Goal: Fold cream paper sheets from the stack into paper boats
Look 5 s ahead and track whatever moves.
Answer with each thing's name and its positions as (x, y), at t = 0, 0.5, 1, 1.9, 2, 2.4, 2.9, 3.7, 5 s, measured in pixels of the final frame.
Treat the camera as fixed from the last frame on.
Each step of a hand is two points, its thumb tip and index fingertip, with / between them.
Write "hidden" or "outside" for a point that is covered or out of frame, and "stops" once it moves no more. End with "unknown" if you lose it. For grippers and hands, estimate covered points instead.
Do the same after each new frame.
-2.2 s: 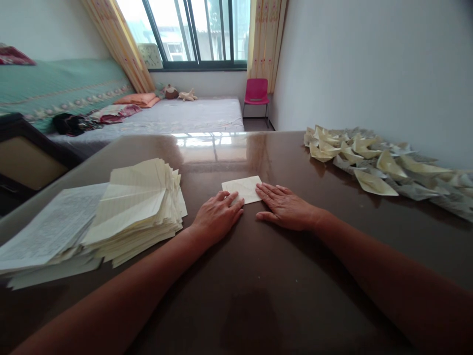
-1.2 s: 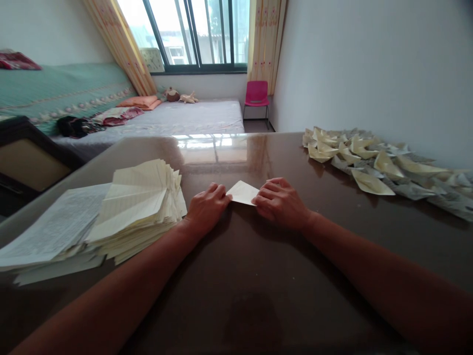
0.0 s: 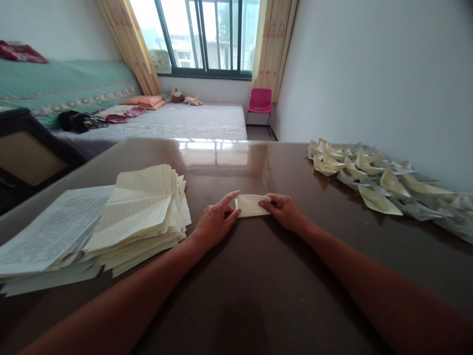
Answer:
left hand: (239, 210)/(239, 191) (240, 216)/(246, 211) (241, 217)/(243, 217) (240, 217)/(243, 218) (240, 217)/(242, 219) (238, 216)/(240, 221) (238, 218)/(239, 219) (243, 229)/(244, 218) (237, 227)/(241, 220)
right hand: (261, 202)/(264, 209) (258, 201)/(267, 207) (257, 200)/(264, 204) (258, 197)/(262, 203) (258, 197)/(261, 203) (258, 197)/(260, 203) (257, 198)/(259, 205) (239, 234)/(232, 209) (244, 238)/(242, 207)

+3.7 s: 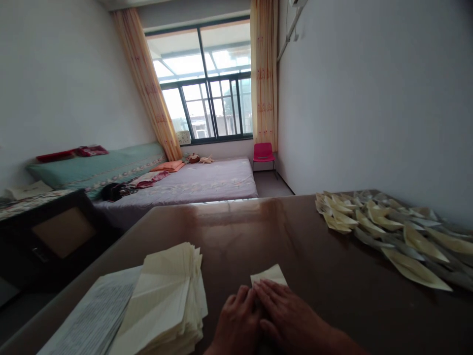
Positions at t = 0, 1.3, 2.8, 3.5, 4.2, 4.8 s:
folded cream paper sheet: (269, 278) (266, 289) (266, 281) (265, 280) (269, 286) (270, 283)
left hand: (268, 321)/(267, 304) (261, 318)/(264, 306) (252, 306)/(263, 309) (253, 305)/(267, 297) (263, 318)/(265, 303) (259, 303)/(257, 268)
right hand: (264, 332)/(252, 293) (271, 338)/(264, 288) (275, 306)/(266, 282) (269, 315)/(262, 281) (276, 336)/(275, 286) (284, 284)/(279, 253)

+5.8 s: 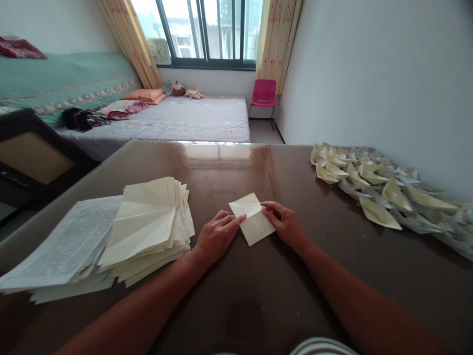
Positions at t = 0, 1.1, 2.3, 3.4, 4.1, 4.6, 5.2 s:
folded cream paper sheet: (252, 218) (245, 211) (243, 211) (247, 211) (245, 212) (249, 220) (249, 218)
left hand: (238, 226)/(247, 216) (233, 233)/(242, 230) (237, 234)/(244, 227) (239, 235)/(246, 225) (225, 224)/(235, 212) (248, 251)/(253, 232) (251, 240)/(253, 239)
right hand: (265, 211)/(260, 206) (258, 226)/(257, 229) (256, 218)/(262, 223) (264, 236)/(256, 225) (260, 225)/(253, 216) (260, 222)/(253, 217) (259, 223)/(254, 225)

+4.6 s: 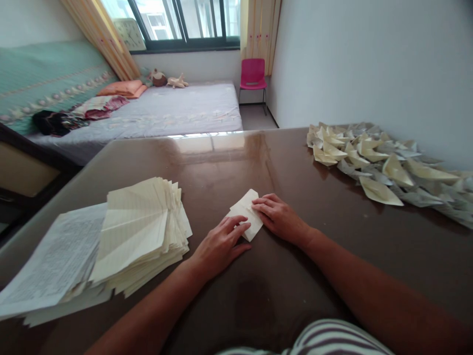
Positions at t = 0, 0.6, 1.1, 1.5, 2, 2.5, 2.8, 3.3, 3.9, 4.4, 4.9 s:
left hand: (249, 245)/(252, 225) (251, 234)/(253, 232) (246, 218)/(240, 224) (244, 217)/(239, 223) (243, 217)/(238, 221) (242, 216)/(237, 220) (243, 220)/(242, 218) (243, 233)/(250, 224) (245, 232)/(251, 221) (231, 231)/(240, 219) (253, 242)/(256, 234)
right hand: (259, 214)/(251, 210) (257, 215)/(253, 217) (256, 222)/(257, 220) (255, 220)/(254, 218) (260, 226)/(251, 220) (259, 224)/(251, 223) (257, 225)/(250, 221) (259, 229)/(250, 204) (253, 226)/(245, 214) (251, 226)/(245, 214) (254, 227)/(248, 221)

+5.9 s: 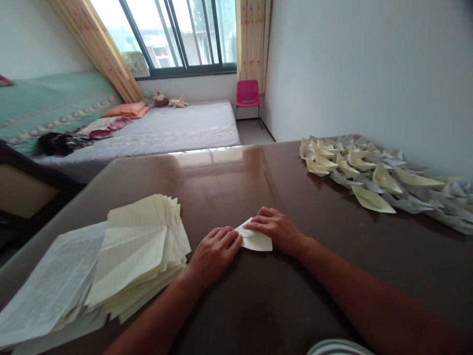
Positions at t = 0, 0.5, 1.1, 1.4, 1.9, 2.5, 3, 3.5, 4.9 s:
folded cream paper sheet: (253, 237) (248, 231) stops
left hand: (239, 246)/(243, 239) (240, 246)/(243, 239) (240, 249)/(242, 238) (234, 247)/(240, 238) (239, 249)/(243, 238) (240, 244)/(245, 237) (235, 231)/(235, 232) (242, 243)/(249, 232) (233, 246)/(238, 236)
right hand: (255, 232)/(245, 228) (257, 248)/(251, 231) (256, 247)/(249, 233) (258, 246)/(249, 232) (250, 249)/(247, 226) (249, 245)/(249, 233) (256, 226)/(259, 227) (258, 223)/(262, 225) (271, 239)/(264, 232)

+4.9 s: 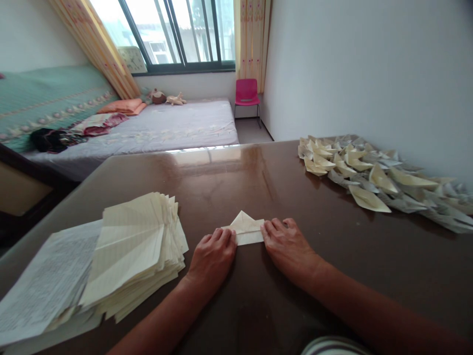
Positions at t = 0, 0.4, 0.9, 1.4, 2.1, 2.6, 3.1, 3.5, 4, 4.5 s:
folded cream paper sheet: (245, 228) (244, 227) (247, 228) (247, 229) (247, 241) (245, 246) (244, 238) (248, 243) (247, 243) (242, 226)
left hand: (231, 245)/(236, 234) (236, 247)/(243, 234) (237, 242)/(239, 235) (239, 232)/(240, 215) (243, 236)/(244, 216) (242, 233)/(241, 228) (237, 226)/(238, 227) (244, 235)/(251, 231) (245, 233)/(246, 233) (232, 224)/(230, 210)
right hand: (269, 238)/(262, 231) (260, 242)/(251, 232) (259, 229)/(263, 225) (257, 231)/(258, 228) (256, 235)/(252, 226) (255, 230)/(257, 221) (253, 229)/(250, 232) (250, 233)/(253, 237) (251, 231)/(251, 235) (259, 222)/(259, 228)

